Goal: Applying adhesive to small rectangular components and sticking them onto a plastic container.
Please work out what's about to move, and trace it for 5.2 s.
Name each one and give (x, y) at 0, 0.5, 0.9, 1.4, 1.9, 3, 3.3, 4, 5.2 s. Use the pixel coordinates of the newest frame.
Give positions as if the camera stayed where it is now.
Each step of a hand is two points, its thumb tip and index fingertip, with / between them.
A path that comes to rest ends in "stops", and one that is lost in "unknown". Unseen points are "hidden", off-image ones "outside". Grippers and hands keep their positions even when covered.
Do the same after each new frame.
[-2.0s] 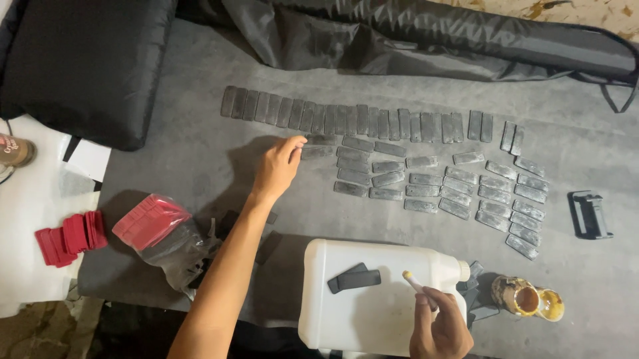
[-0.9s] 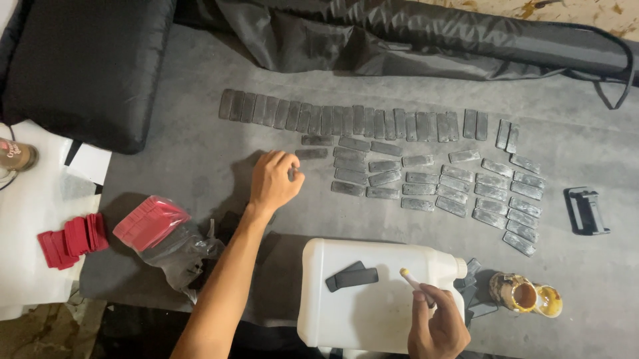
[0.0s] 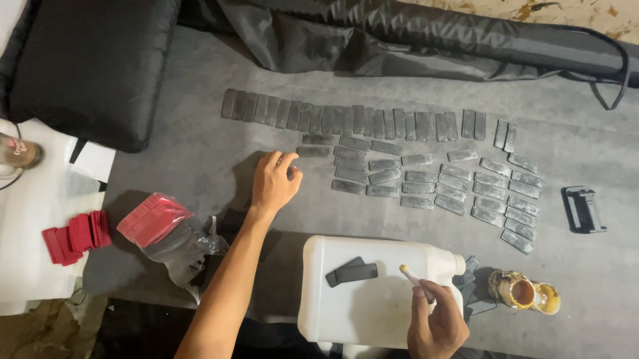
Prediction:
white glue applicator stick: (413, 278) (420, 287) (422, 290) (421, 289) (409, 309) (475, 357) (500, 353) (542, 304) (537, 303)
black rectangular strip: (356, 272) (356, 272) (356, 272) (356, 272) (356, 272) (392, 312) stops
left hand: (290, 167)/(295, 159) (294, 160)/(298, 157) (298, 154)/(295, 159) (294, 164)/(290, 163) (335, 278)/(330, 269) (384, 327)/(380, 306) (380, 325)/(378, 306) (376, 323)/(370, 295) (376, 324)/(370, 297)
right hand: (420, 287)/(421, 285) (425, 296)/(425, 296) (428, 298)/(430, 298) (429, 299)/(432, 296) (412, 317)/(417, 308) outside/(483, 353) (517, 357)/(510, 358) (543, 307)/(545, 306) (547, 304)/(542, 303)

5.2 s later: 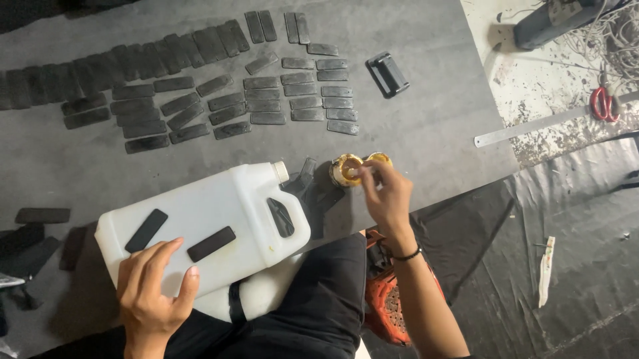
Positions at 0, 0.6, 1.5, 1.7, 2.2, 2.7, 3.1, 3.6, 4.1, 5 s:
white glue applicator stick: (357, 173) (366, 198) (406, 170) (389, 185) (293, 239) (231, 248) (231, 244) (230, 242) (217, 253) (212, 266)
left hand: (189, 266)/(179, 243) (191, 265)/(180, 244) (194, 262)/(194, 252) (196, 264)/(194, 255) (194, 266)/(189, 254) (204, 265)/(192, 260) (201, 264)/(190, 259) (204, 264)/(190, 262) (203, 264)/(188, 263) (199, 268)/(186, 264)
right hand: (364, 170)/(361, 172) (371, 194)/(369, 197) (421, 172)/(415, 167) (405, 186)/(395, 182) (307, 237)/(304, 228) (236, 247)/(241, 235) (239, 245)/(236, 237) (236, 244)/(228, 242) (225, 255)/(216, 255) (221, 272)/(222, 264)

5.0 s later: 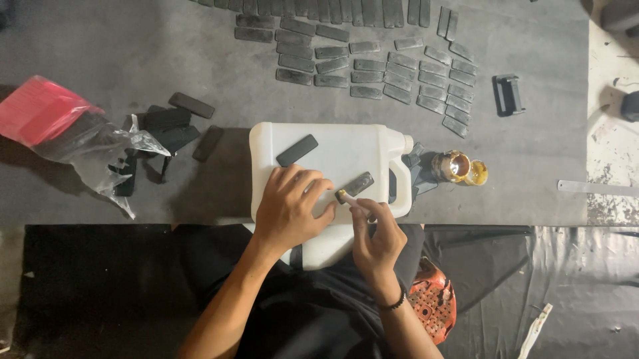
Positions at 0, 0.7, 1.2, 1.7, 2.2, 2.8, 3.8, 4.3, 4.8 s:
white glue applicator stick: (350, 200) (366, 196) (354, 199) (360, 195) (374, 180) (377, 177) (372, 187) (344, 196) (341, 194)
left hand: (337, 198)/(331, 190) (340, 196)/(333, 186) (342, 195)/(333, 186) (343, 196)/(333, 187) (339, 195)/(330, 190) (338, 197)/(330, 192) (337, 195)/(331, 193) (305, 192)/(323, 181) (302, 192)/(321, 177)
right hand: (357, 209)/(359, 201) (373, 204)/(372, 195) (358, 203)/(357, 197) (366, 203)/(362, 200) (381, 186)/(379, 182) (383, 179)/(380, 174) (381, 193)/(375, 191) (352, 202)/(345, 201) (348, 199)/(342, 198)

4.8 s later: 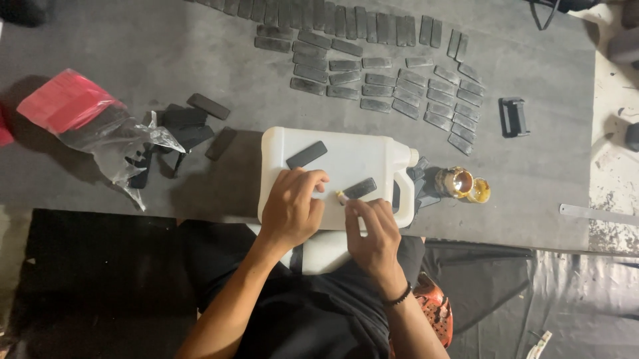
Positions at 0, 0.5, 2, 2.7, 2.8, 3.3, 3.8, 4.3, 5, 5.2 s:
white glue applicator stick: (345, 199) (353, 199) (373, 185) (366, 201) (345, 211) (416, 208) (399, 185) (395, 185) (404, 179) (408, 178)
black rectangular strip: (358, 190) (358, 190) (358, 190) (358, 190) (358, 190) (358, 190) (362, 192) (365, 189) (364, 183) (365, 179)
left hand: (308, 196)/(327, 182) (308, 195)/(326, 182) (308, 198)/(328, 180) (319, 207)/(338, 185) (317, 206)/(337, 184) (314, 198)/(324, 194) (328, 220)/(326, 195) (328, 210)/(322, 189) (349, 194)/(333, 175) (348, 187)/(335, 169)
right hand: (352, 205)/(346, 203) (363, 205)/(357, 203) (381, 187)/(377, 185) (372, 210)/(367, 208) (351, 217)/(348, 218) (428, 219)/(427, 209) (411, 191)/(406, 181) (410, 190)/(401, 181) (417, 186)/(408, 176) (421, 186)/(413, 176)

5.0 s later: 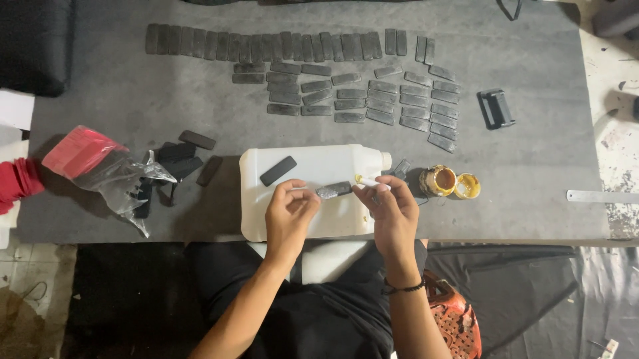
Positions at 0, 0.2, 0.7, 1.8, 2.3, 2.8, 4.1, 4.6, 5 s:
white glue applicator stick: (370, 182) (374, 180) (399, 182) (406, 168) (399, 168) (385, 203) (457, 177) (464, 181) (471, 190)
black rectangular strip: (333, 189) (334, 186) (271, 146) (251, 89) stops
black rectangular strip: (278, 171) (278, 171) (278, 171) (278, 171) (278, 171) (286, 177) (324, 196) stops
left hand: (318, 201)/(305, 185) (317, 195)/(305, 179) (250, 155)/(237, 149) (229, 93)/(229, 92) (215, 105)/(214, 105) (280, 187)/(275, 177) (300, 203)/(297, 187) stops
right hand: (381, 186)/(375, 178) (387, 186)/(380, 178) (410, 188)/(407, 182) (417, 174)/(412, 169) (402, 173)/(403, 166) (402, 206)/(393, 202) (462, 178)/(460, 180) (473, 179)/(472, 181) (485, 189)/(483, 190)

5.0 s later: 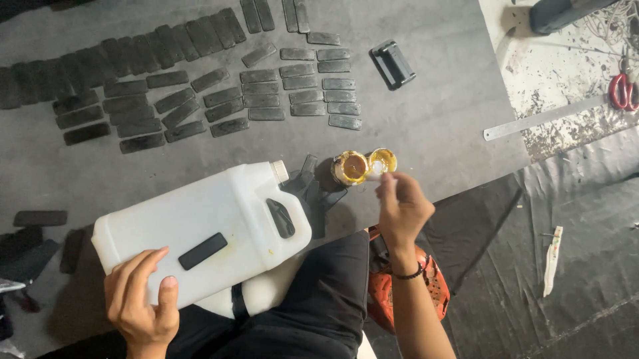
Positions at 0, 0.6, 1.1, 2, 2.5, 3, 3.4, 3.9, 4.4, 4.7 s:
white glue applicator stick: (374, 178) (438, 170) (407, 163) (372, 217) (208, 257) (210, 249) (203, 251) (204, 254) (210, 244) (223, 244)
left hand: (167, 277)/(165, 252) (178, 266)/(176, 255) (181, 271)/(183, 260) (183, 271)/(178, 259) (189, 269)/(174, 265) (190, 267)/(175, 265) (188, 268)/(175, 267) (190, 268)/(177, 266) stops
right hand: (387, 174)/(386, 175) (459, 182)/(451, 171) (418, 171)/(416, 163) (386, 227)/(381, 212) (218, 261)/(212, 256) (220, 252)/(211, 253) (211, 257)/(204, 259) (213, 260)/(204, 262) (219, 246)/(211, 248) (233, 247)/(223, 249)

